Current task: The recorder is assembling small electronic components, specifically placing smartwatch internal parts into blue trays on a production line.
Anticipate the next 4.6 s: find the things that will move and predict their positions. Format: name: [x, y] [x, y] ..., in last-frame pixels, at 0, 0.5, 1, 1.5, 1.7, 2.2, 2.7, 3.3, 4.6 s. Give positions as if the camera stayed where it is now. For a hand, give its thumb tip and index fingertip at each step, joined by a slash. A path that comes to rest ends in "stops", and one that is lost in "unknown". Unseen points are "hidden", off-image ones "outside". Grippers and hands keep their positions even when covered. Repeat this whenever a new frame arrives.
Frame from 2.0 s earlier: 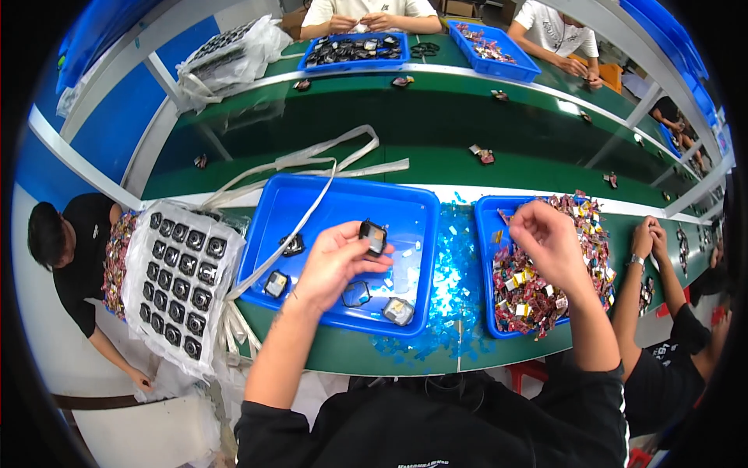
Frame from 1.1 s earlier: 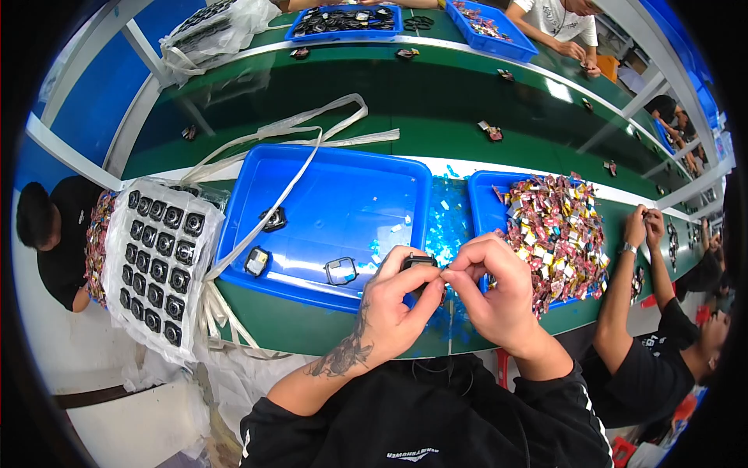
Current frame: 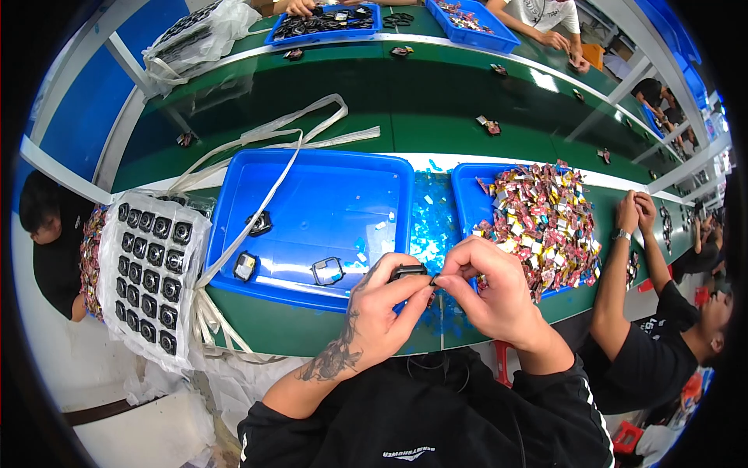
black smartwatch case with screen: [409, 273] [399, 264] [407, 263] [424, 264] [426, 267] [428, 272] [428, 283] [410, 275] [421, 294]
red circuit board with battery: [434, 284] [422, 284] [467, 270] [434, 288] [433, 289] hidden hidden [431, 299] [425, 287]
left hand: [423, 290]/[429, 280] [421, 279]/[431, 276] [416, 273]/[426, 247] [423, 288]/[425, 244] [423, 292]/[427, 247] [419, 295]/[422, 250] [412, 303]/[417, 261] [414, 299]/[427, 278] [418, 308]/[422, 266]
right hand: [441, 281]/[450, 272] [467, 258]/[460, 236] [476, 264]/[475, 256] [436, 280]/[438, 273] [433, 281]/[437, 277] [434, 287]/[435, 285] [427, 294]/[452, 288] [445, 300]/[442, 289] [432, 300]/[449, 287]

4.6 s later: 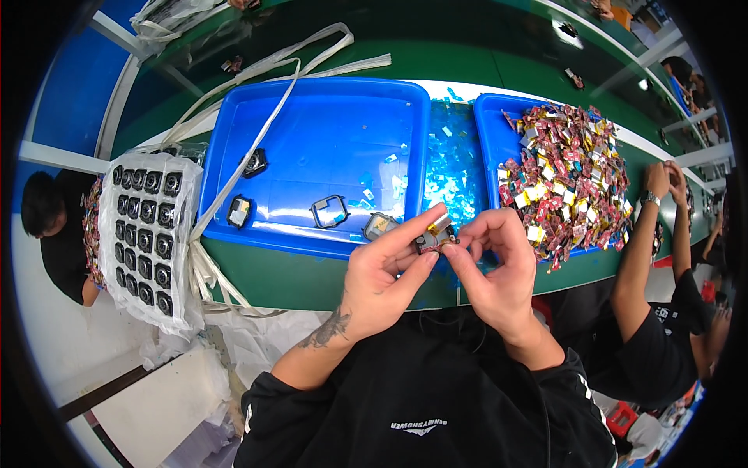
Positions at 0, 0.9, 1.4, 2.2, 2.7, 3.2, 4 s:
black smartwatch case with screen: [435, 240] [457, 40] [506, 46] stops
black smartwatch case with screen: [254, 163] [256, 156] [254, 144] [440, 200] [425, 206] stops
red circuit board with battery: [441, 232] [450, 33] [503, 41] stops
red circuit board with battery: hidden hidden hidden [490, 193] [467, 227] [472, 240] [462, 232]
left hand: [432, 257]/[438, 206] [271, 173]/[268, 157] [233, 138]/[258, 121] [447, 214]/[481, 185] [456, 240]/[463, 222] [463, 247]/[459, 228] [451, 230]/[466, 212]
right hand: [448, 248]/[469, 233] [456, 59]/[470, 28] [502, 62]/[507, 54] [498, 163]/[491, 152] [464, 191]/[465, 182] [469, 229]/[479, 222] [471, 241]/[463, 221]

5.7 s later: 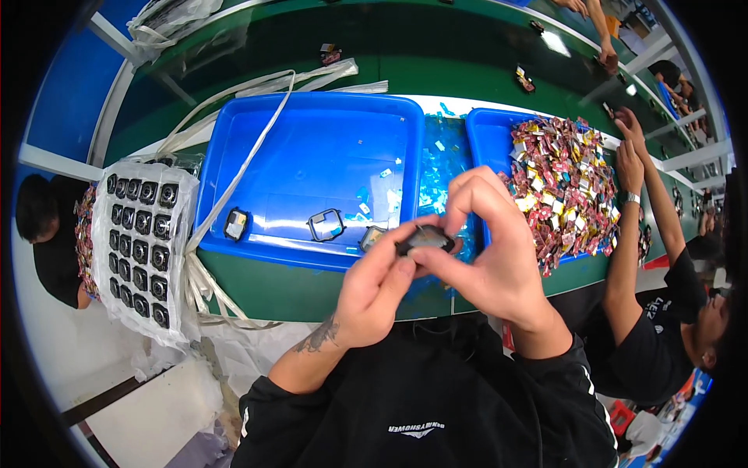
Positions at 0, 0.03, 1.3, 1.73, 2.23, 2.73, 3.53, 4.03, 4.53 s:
black smartwatch case with screen: [425, 241] [421, 233] [391, 241] [400, 232] [408, 227] [411, 239] [369, 231] [463, 68] [509, 65]
black smartwatch case with screen: [236, 223] [236, 223] [236, 223] [236, 223] [236, 223] [236, 223] [236, 223] [241, 222] [321, 197]
red circuit board with battery: [445, 280] [443, 275] [418, 268] [416, 254] [413, 249] [424, 247] [377, 237] [457, 66] [506, 62]
left hand: [407, 258]/[425, 213] [402, 252]/[421, 210] [403, 267]/[410, 245] [413, 257]/[418, 239] [421, 259]/[420, 217] [419, 263]/[421, 224] [408, 236]/[392, 182] [248, 223]/[233, 204] [317, 197]/[322, 176]
right hand: [430, 245]/[453, 226] [428, 240]/[451, 218] [434, 254]/[435, 251] [432, 249]/[441, 233] [433, 243]/[452, 231] [439, 245]/[460, 234] [422, 228]/[426, 190] [453, 74]/[466, 59] [527, 128]/[529, 121]

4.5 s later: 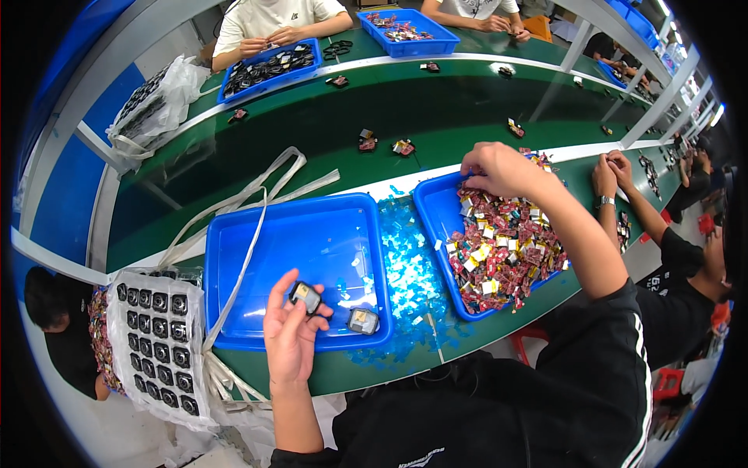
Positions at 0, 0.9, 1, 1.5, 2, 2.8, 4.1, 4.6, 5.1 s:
black smartwatch case with screen: [305, 297] [334, 298] [334, 298] [401, 268] [407, 307] [380, 300] [401, 301] [401, 307] [407, 308]
red circuit board with battery: hidden hidden hidden [441, 308] [437, 328] [408, 298] [412, 323] [410, 335] [410, 337]
left hand: [302, 298]/[303, 279] [343, 309]/[351, 298] [345, 310]/[352, 298] [435, 294]/[430, 274] [429, 325]/[438, 324] [407, 307]/[404, 303] [404, 322]/[396, 276] [404, 327]/[403, 282] [401, 324]/[402, 283]
right hand: [471, 182]/[471, 174] [457, 194]/[460, 185] [459, 192]/[461, 185] [444, 276]/[444, 267] [432, 308]/[432, 299] [445, 268]/[439, 255] [417, 313]/[418, 308] [412, 316]/[417, 312] [414, 301]/[431, 290]

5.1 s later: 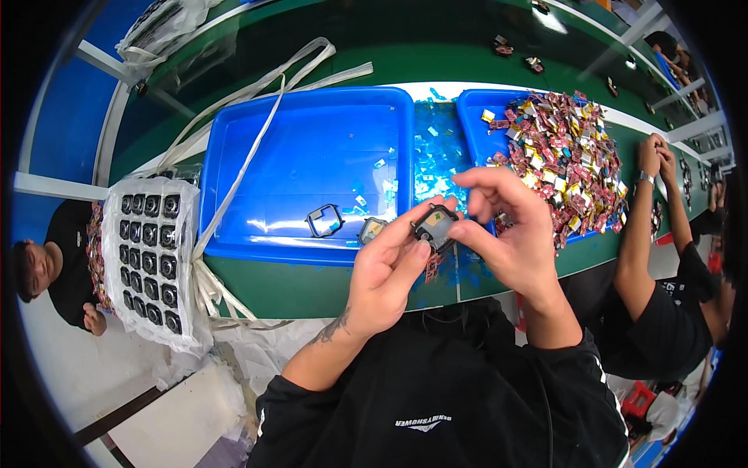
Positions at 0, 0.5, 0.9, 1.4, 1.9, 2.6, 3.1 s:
black smartwatch case with screen: [436, 227] [420, 201] [421, 224] [427, 242] [417, 232] [417, 236] [367, 92]
red circuit board with battery: [434, 264] [421, 239] [445, 253] [445, 274] [434, 239] [430, 231] [370, 83]
left hand: [426, 246]/[434, 195] [406, 210]/[398, 166] [423, 250]/[440, 225] [423, 262]/[437, 243] [427, 262]/[433, 239] [422, 254]/[406, 217] [372, 98]/[358, 76]
right hand: [446, 220]/[468, 210] [422, 255]/[420, 225] [451, 266]/[453, 252] [451, 258]/[449, 252] [444, 256]/[457, 235] [431, 241]/[452, 218] [437, 255]/[454, 252]

